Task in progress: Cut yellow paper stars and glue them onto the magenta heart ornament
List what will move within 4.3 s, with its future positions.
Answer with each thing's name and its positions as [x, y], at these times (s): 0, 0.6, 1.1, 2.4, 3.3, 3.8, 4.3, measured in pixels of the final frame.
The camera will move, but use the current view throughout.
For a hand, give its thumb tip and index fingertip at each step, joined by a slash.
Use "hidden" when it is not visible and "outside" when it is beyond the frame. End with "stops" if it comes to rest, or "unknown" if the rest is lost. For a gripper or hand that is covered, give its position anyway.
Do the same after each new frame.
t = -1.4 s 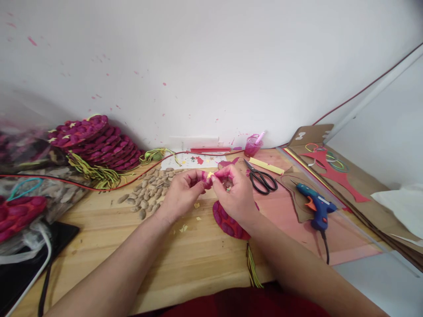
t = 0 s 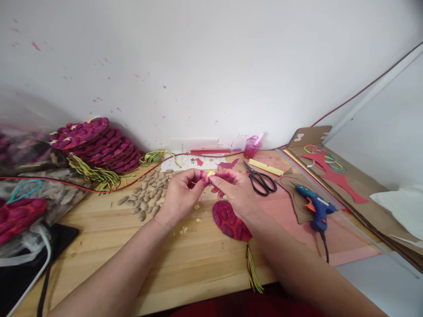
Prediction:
small yellow paper star: [210, 174] [211, 173] [209, 174] [211, 159] [203, 158] [204, 161] [204, 161]
left hand: [211, 179]/[210, 180] [210, 179]/[211, 181] [213, 180]/[212, 177] [215, 197]/[219, 196] [214, 198]/[217, 200] stops
right hand: [210, 176]/[212, 176] [211, 176]/[214, 176] [212, 174]/[214, 174] [210, 158]/[213, 160] [202, 157]/[205, 159] [207, 163]/[212, 163] [211, 163]/[215, 164]

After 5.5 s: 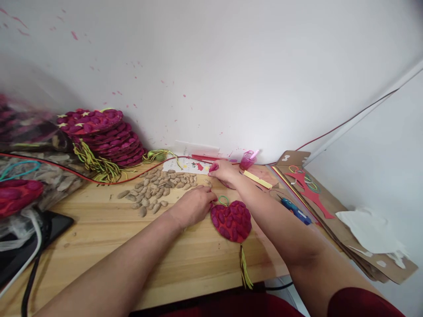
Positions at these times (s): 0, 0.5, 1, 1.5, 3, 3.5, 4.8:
left hand: [215, 202]/[216, 205] [214, 180]/[210, 179] [215, 179]/[212, 181] [218, 181]/[215, 182] [219, 184]/[215, 186] [219, 184]/[215, 186] [212, 187]/[215, 185]
right hand: [209, 175]/[210, 173] [215, 179]/[217, 179] [219, 181]/[215, 178] [219, 180]/[220, 181] [220, 183]/[220, 183] [222, 179]/[221, 183] [222, 180]/[224, 187]

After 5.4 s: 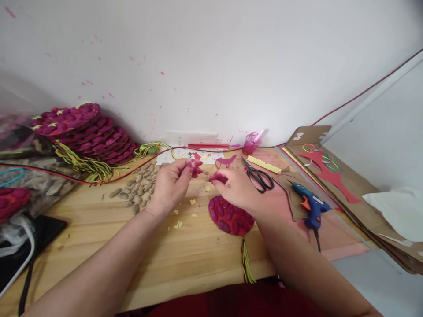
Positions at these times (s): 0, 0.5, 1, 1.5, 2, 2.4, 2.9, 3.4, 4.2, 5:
small yellow paper star: [208, 188] [209, 189] [206, 184] [210, 177] [210, 177] [209, 174] stops
left hand: [197, 163]/[200, 165] [202, 176]/[203, 171] [205, 186]/[206, 193] [209, 179]/[207, 184] [208, 179]/[208, 184] [209, 177]/[207, 181] [207, 170]/[207, 182] [209, 177]/[208, 180] [206, 180]/[209, 178] [205, 177]/[208, 175]
right hand: [215, 180]/[211, 182] [210, 190]/[210, 187] [210, 185]/[209, 183] [217, 171]/[213, 175] [215, 178]/[213, 177] [214, 173]/[213, 174] [214, 174]/[215, 176] [212, 175]/[213, 177] [214, 168]/[218, 177] [212, 170]/[216, 175]

